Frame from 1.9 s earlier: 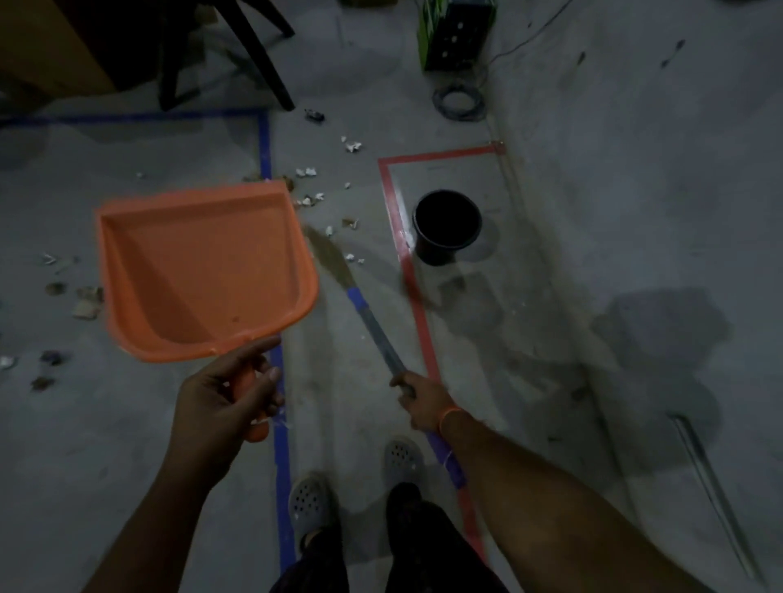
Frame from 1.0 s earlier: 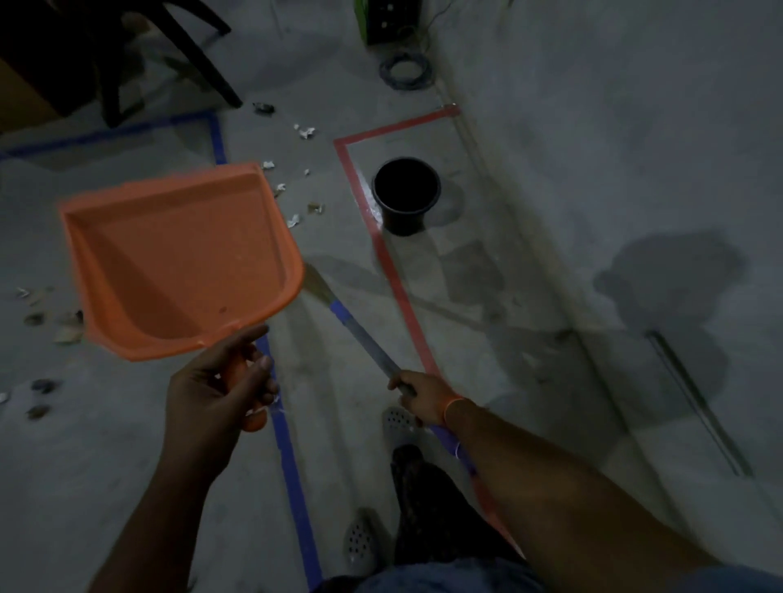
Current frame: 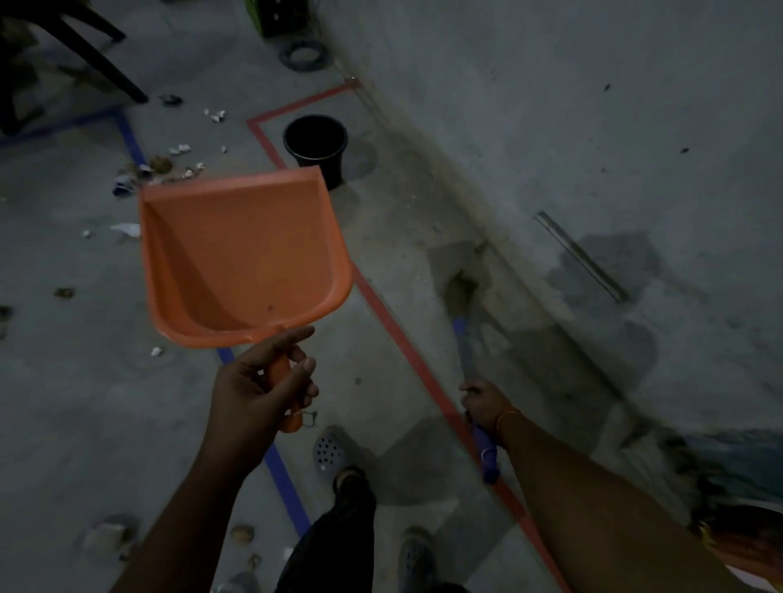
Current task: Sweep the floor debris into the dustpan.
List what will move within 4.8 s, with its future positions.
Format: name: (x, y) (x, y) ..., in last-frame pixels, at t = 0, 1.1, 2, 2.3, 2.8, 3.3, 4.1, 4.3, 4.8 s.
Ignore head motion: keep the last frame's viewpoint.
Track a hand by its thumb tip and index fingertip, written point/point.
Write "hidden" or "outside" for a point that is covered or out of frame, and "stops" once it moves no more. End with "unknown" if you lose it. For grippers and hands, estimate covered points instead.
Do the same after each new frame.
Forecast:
orange plastic dustpan: (245, 262) outside outside outside outside outside outside outside outside
grass broom with blue-grey handle: (467, 364) (243, 260) (225, 146) (169, 172) (227, 153) (161, 212) (170, 49) (199, 36) (156, 73)
paper scraps and dry leaves: (159, 171) (159, 171) (159, 171) (159, 171) (159, 171) (159, 171) (159, 171) (159, 171) (113, 127)
left hand: (309, 364)/(309, 332) (62, 246)/(49, 218) (78, 50)/(66, 30) (37, 44)/(21, 23) outside outside (3, 5)/outside outside outside
right hand: (468, 403)/(460, 394) (273, 286)/(264, 288) (255, 165)/(246, 166) (209, 177)/(201, 185) (263, 168)/(253, 169) (213, 219)/(194, 219) (201, 73)/(191, 71) (221, 53)/(213, 55) (193, 77)/(188, 82)

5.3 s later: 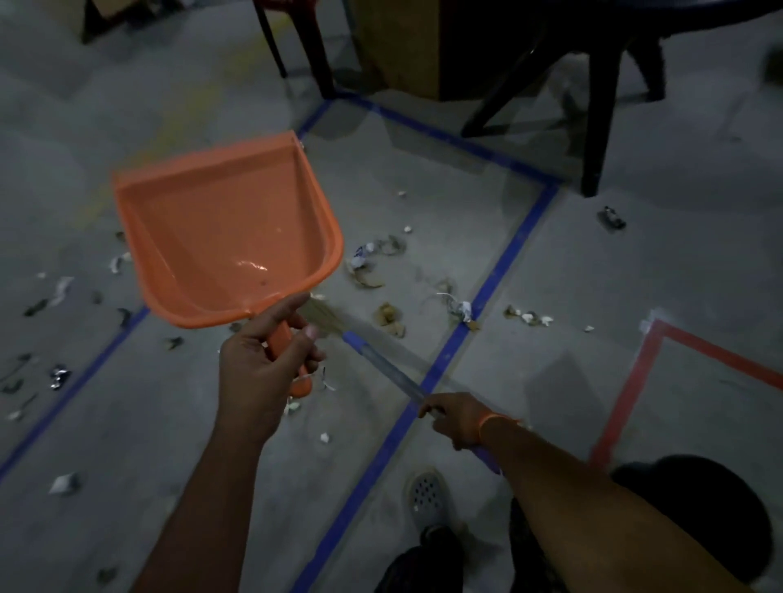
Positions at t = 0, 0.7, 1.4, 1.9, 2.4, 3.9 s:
orange plastic dustpan: (230, 235) (376, 263) (82, 458) (143, 468) (495, 234) (183, 119)
grass broom with blue-grey handle: (389, 370) (679, 473) (342, 471) (412, 456) (704, 373) (460, 204)
paper scraps and dry leaves: (389, 293) (256, 386) (277, 446) (279, 331) stops
left hand: (310, 329)/(304, 295) (438, 388)/(442, 351) (224, 529)/(210, 495) (284, 546)/(271, 505) (555, 366)/(568, 326) (286, 188)/(269, 157)
right hand: (441, 418)/(427, 418) (689, 562)/(675, 542) (379, 523)/(363, 513) (465, 524)/(448, 515) (718, 453)/(699, 439) (487, 240)/(475, 239)

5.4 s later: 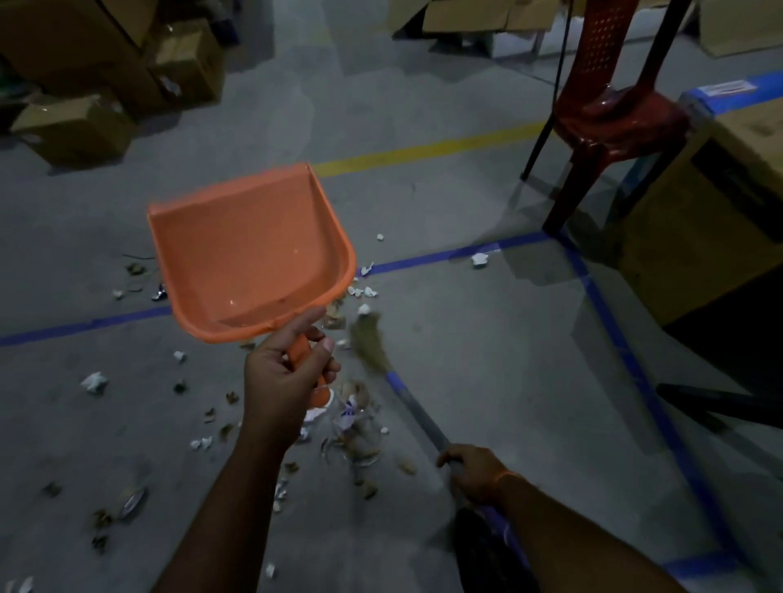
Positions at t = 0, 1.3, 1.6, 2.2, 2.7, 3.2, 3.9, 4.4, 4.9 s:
orange plastic dustpan: (252, 257) (274, 98) (216, 86) (248, 70) (246, 84) (210, 104) (126, 125) (97, 103) (65, 83)
grass broom with blue-grey handle: (422, 418) (388, 277) (388, 251) (453, 184) (386, 199) (420, 180) (341, 202) (335, 181) (280, 186)
left hand: (328, 343)/(324, 312) (342, 154)/(329, 134) (297, 140)/(280, 118) (326, 116)/(309, 97) (325, 130)/(308, 105) (297, 144)/(278, 124) (225, 159)/(202, 136) (191, 133)/(169, 118) (161, 113)/(138, 100)
right hand: (457, 475)/(438, 471) (433, 294)/(417, 300) (442, 264)/(429, 270) (483, 202)/(474, 204) (424, 203)/(415, 209) (451, 198)/(441, 200) (384, 211)/(373, 214) (370, 181)/(362, 190) (328, 177)/(321, 183)

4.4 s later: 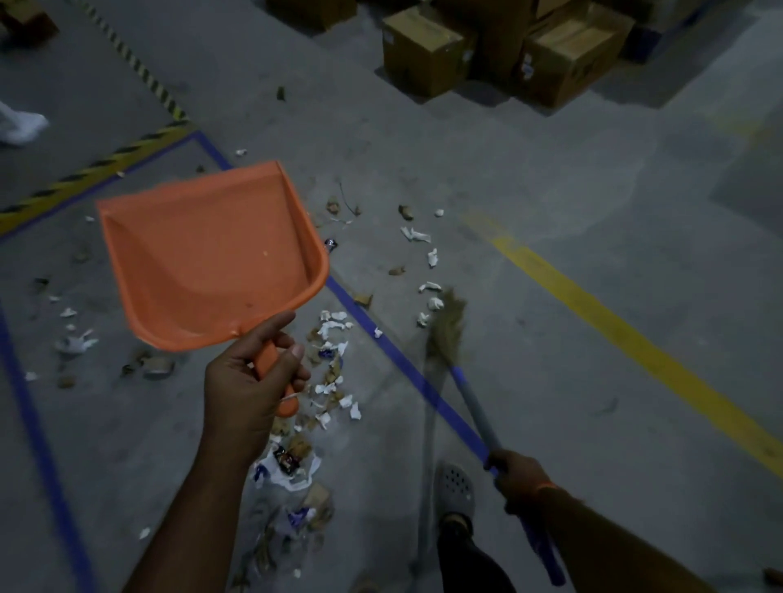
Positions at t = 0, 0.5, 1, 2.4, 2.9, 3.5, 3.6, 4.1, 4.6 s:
orange plastic dustpan: (215, 259) (222, 199) (245, 137) (196, 68) (215, 11) (210, 10) (193, 17) (110, 37) outside
grass broom with blue-grey handle: (478, 418) (416, 364) (501, 313) (428, 238) (392, 201) (445, 190) (423, 194) (329, 198) (377, 144)
left hand: (296, 349)/(290, 315) (306, 283)/(298, 251) (318, 229)/(314, 193) (276, 139)/(265, 113) (292, 87)/(282, 61) (280, 78)/(270, 54) (265, 84)/(254, 61) (199, 96)/(184, 74) (213, 50)/(197, 21)
right hand: (507, 481)/(488, 471) (469, 420)/(454, 415) (517, 356)/(504, 349) (463, 264)/(450, 267) (436, 226)/(424, 227) (460, 218)/(452, 218) (444, 221)/(436, 220) (367, 210)/(359, 212) (401, 164)/(392, 165)

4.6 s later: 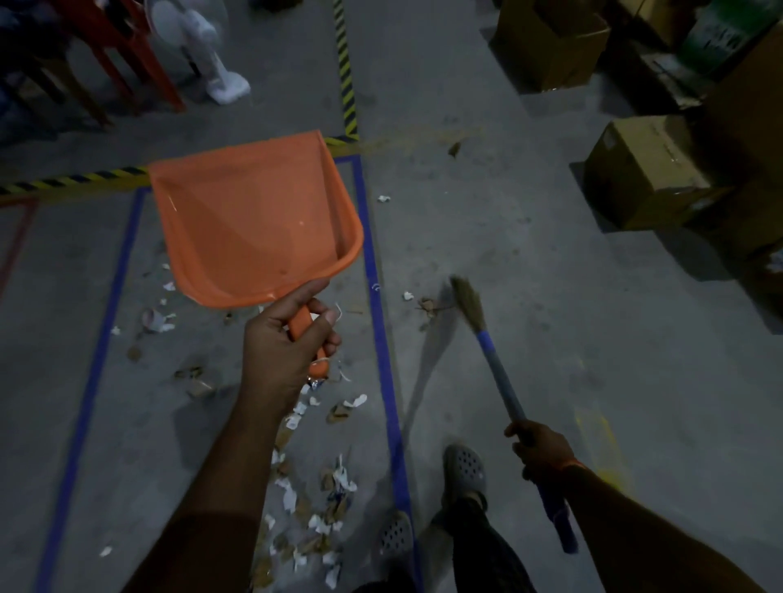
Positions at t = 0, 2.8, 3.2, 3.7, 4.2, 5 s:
orange plastic dustpan: (256, 224) (279, 84) (290, 5) outside outside outside
grass broom with blue-grey handle: (507, 390) (453, 311) (470, 169) (518, 93) (509, 89) (452, 122)
left hand: (329, 315)/(325, 280) (353, 167)/(346, 134) (349, 71)/(342, 42) (377, 8)/outside outside outside
right hand: (521, 446)/(510, 437) (509, 355)/(498, 352) (498, 203)/(490, 200) (532, 116)/(524, 115) (536, 102)/(529, 104) (485, 131)/(480, 134)

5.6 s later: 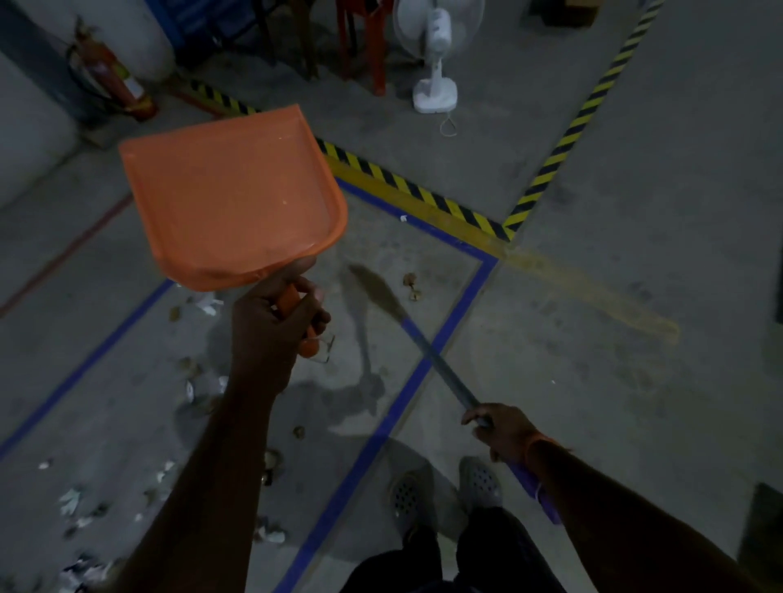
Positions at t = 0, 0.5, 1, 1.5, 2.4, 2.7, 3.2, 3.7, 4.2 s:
orange plastic dustpan: (235, 202) (232, 146) (258, 33) (223, 14) (91, 50) (82, 61) (48, 105) outside outside
grass broom with blue-grey handle: (450, 379) (439, 337) (464, 237) (431, 210) (351, 188) (327, 193) (321, 150) (239, 237) (268, 219)
paper scraps and dry leaves: (171, 471) (171, 471) (171, 471) (171, 471) (171, 471) (171, 471) (171, 471) (148, 295) (165, 524)
left hand: (316, 291)/(312, 264) (311, 230)/(303, 202) (335, 121)/(325, 97) (295, 91)/(289, 62) (199, 100)/(174, 87) (196, 108)/(168, 95) (172, 144)/(142, 130) (81, 198)/(51, 188) (73, 200)/(42, 190)
right hand: (483, 431)/(470, 425) (465, 377)/(458, 377) (495, 275)/(487, 275) (459, 235)/(453, 237) (389, 196)/(383, 198) (372, 193)/(364, 194) (348, 167)/(345, 171) (277, 236)/(275, 241) (309, 222)/(304, 227)

